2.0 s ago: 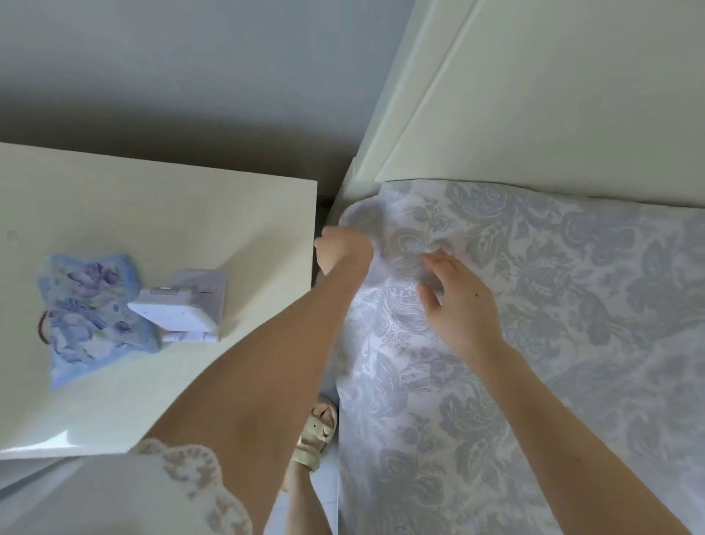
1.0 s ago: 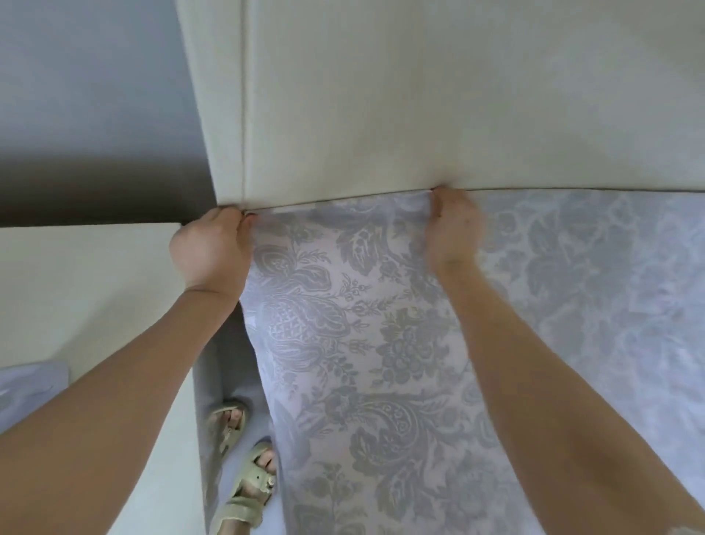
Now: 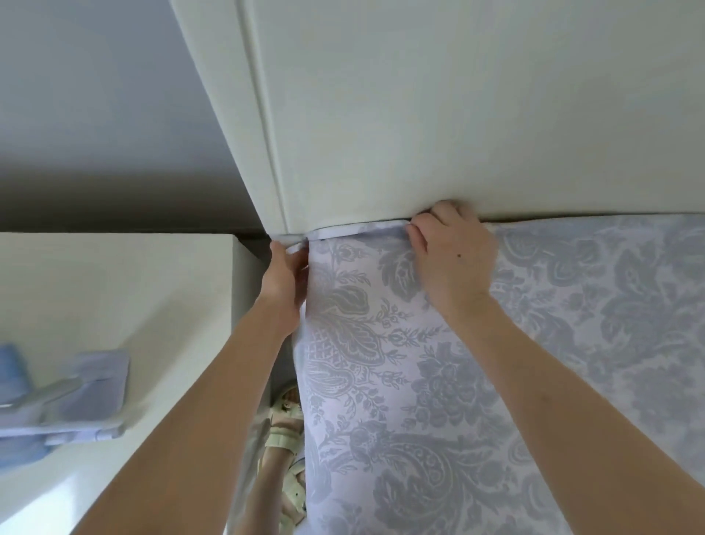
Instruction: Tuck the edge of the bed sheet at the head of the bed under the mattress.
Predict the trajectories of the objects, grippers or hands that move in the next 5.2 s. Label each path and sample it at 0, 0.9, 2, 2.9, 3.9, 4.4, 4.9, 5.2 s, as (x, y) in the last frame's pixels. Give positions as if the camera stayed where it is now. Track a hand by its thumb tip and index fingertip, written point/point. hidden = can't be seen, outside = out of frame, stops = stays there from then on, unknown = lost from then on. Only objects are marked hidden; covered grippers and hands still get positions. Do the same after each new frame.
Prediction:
grey floral bed sheet: (463, 386) (497, 379) (542, 439) (546, 464) (486, 403) (486, 395) (482, 399) (474, 409)
left hand: (284, 233)/(320, 249) (332, 208)/(404, 267) (377, 190)/(455, 217) (313, 263)/(353, 317) (362, 206)/(407, 230) (342, 223)/(370, 229) (309, 252)/(316, 249) (269, 296)/(284, 311)
right hand: (419, 229)/(423, 239) (453, 197)/(453, 206) (407, 155)/(385, 241) (472, 171)/(451, 286) (343, 187)/(376, 254) (432, 212)/(434, 243) (390, 245)/(397, 227) (390, 247)/(404, 229)

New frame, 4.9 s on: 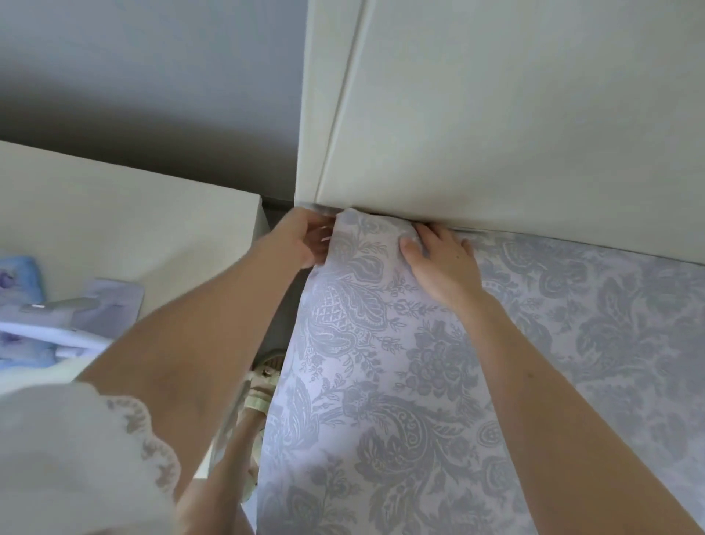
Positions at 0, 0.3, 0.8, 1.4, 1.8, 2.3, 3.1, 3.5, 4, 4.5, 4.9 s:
grey floral bed sheet: (463, 386) (453, 395) (416, 401) (415, 388) (412, 424) (387, 472) (411, 491) (394, 511) outside (390, 486) outside
left hand: (330, 227)/(338, 227) (286, 261)/(299, 277) (304, 302)/(327, 326) (294, 302)/(322, 326) (302, 360)/(330, 381) (267, 470)/(283, 481) (283, 448)/(309, 460) (268, 494)/(283, 518) (293, 480)/(324, 485) (274, 533)/outside outside
right hand: (407, 236)/(414, 221) (406, 238)/(420, 224) (305, 285)/(327, 288) (296, 285)/(317, 270) (245, 291)/(291, 300) (256, 417)/(301, 407) (270, 427)/(312, 401) (225, 435)/(272, 436) (249, 489)/(302, 476) (224, 488)/(271, 468) outside

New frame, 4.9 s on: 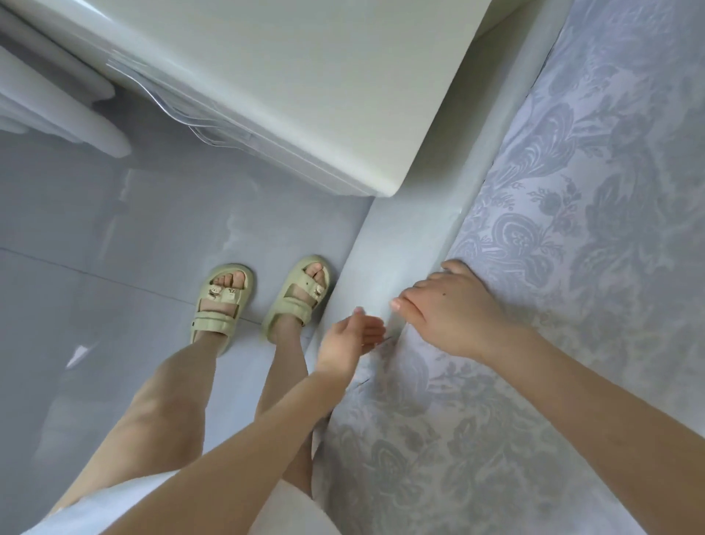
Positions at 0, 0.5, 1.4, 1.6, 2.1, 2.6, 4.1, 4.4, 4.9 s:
grey floral bed sheet: (562, 298) (500, 434) (545, 409) (532, 444) (492, 458) (466, 471) outside outside outside
left hand: (362, 312)/(387, 330) (353, 376)/(374, 388) (373, 389)/(389, 393) (337, 418)/(363, 425) (310, 461)/(333, 468) (330, 468)/(359, 489) outside outside outside
right hand: (395, 297)/(410, 309) (357, 329)/(401, 341) (345, 379)/(381, 379) (353, 423)/(365, 413) (314, 454)/(356, 432) (308, 459)/(357, 446) outside outside outside

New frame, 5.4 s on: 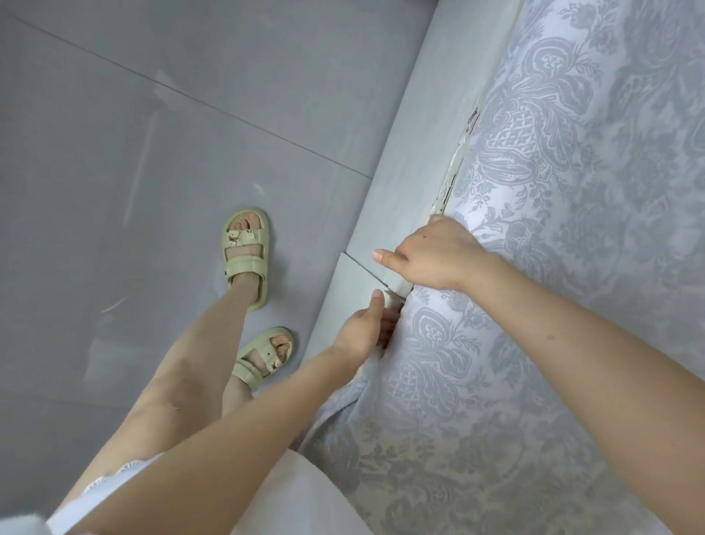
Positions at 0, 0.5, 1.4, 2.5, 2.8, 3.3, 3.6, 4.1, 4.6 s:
grey floral bed sheet: (551, 276) (522, 375) (489, 409) outside outside outside outside outside outside
left hand: (377, 288)/(408, 316) (332, 383)/(339, 417) (332, 425)/(360, 455) (269, 531)/outside outside (254, 506)/(277, 529) (272, 533)/outside (295, 517)/(329, 530) (295, 515)/outside
right hand: (373, 250)/(417, 275) (346, 390)/(374, 380) (327, 395)/(369, 367) (272, 514)/(312, 486) outside/(319, 523) outside outside outside/(316, 513) (266, 522)/(316, 493)

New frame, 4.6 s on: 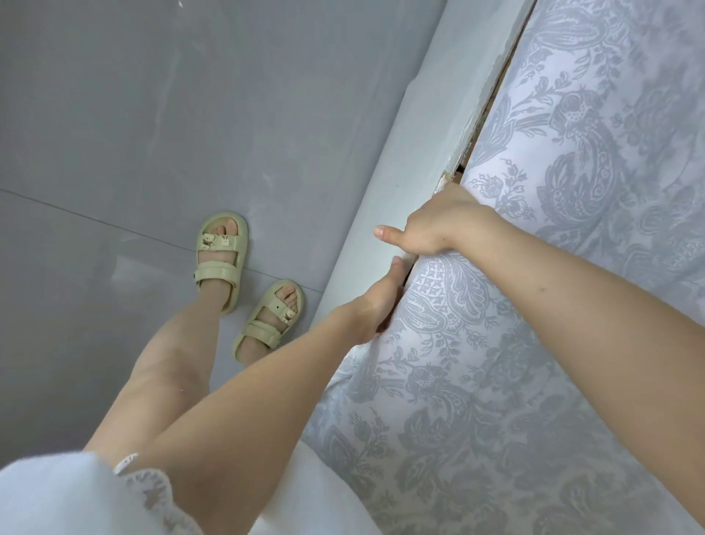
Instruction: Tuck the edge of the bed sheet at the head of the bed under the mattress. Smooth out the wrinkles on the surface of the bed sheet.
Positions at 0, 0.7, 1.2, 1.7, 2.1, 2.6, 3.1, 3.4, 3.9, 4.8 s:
grey floral bed sheet: (518, 331) (502, 373) (491, 403) (497, 394) (494, 410) (467, 411) (506, 357) (503, 382) (516, 395) (651, 433)
left hand: (399, 249)/(438, 286) (336, 329)/(361, 356) (306, 392)/(338, 409) (313, 411)/(355, 447) (306, 433)/(350, 467) (259, 476)/(296, 488) (273, 487)/(318, 523) outside outside outside
right hand: (373, 233)/(417, 241) (348, 300)/(395, 291) (305, 373)/(353, 364) (301, 379)/(360, 392) (262, 424)/(326, 441) (251, 444)/(314, 453) (260, 491)/(322, 505) (217, 523)/(269, 527) outside outside

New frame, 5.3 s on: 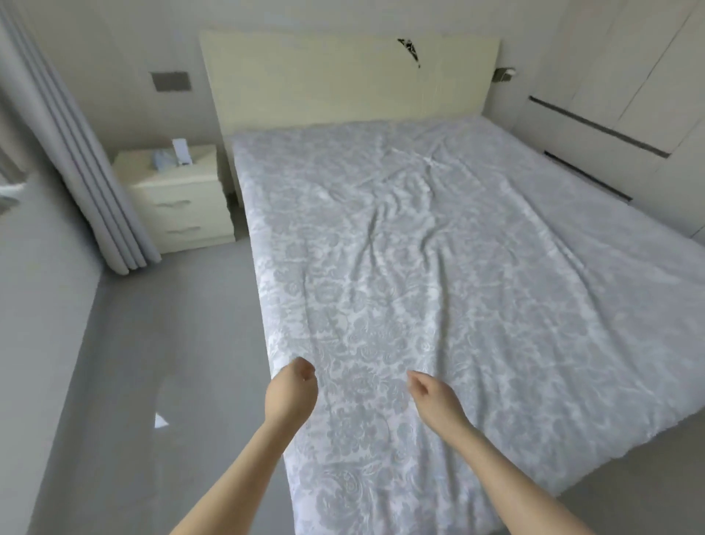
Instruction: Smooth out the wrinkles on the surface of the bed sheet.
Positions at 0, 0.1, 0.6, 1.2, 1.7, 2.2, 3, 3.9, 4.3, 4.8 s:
grey floral bed sheet: (441, 276) (441, 276) (441, 276) (468, 320) (481, 311) (539, 300) (621, 290) (647, 282) (690, 287) (699, 281)
left hand: (299, 373)/(311, 370) (311, 356)/(323, 353) (410, 378)/(402, 364) (441, 358)/(425, 345) (522, 349)/(514, 335) (528, 322)/(509, 308) (654, 339)/(632, 332) (632, 297)/(615, 287) (699, 319)/(686, 321) outside
right hand: (409, 378)/(407, 377) (412, 375)/(409, 361) (456, 386)/(446, 366) (544, 358)/(544, 361) (626, 353)/(636, 358) (596, 334)/(588, 326) outside (699, 313)/(687, 303) outside/(685, 318) outside

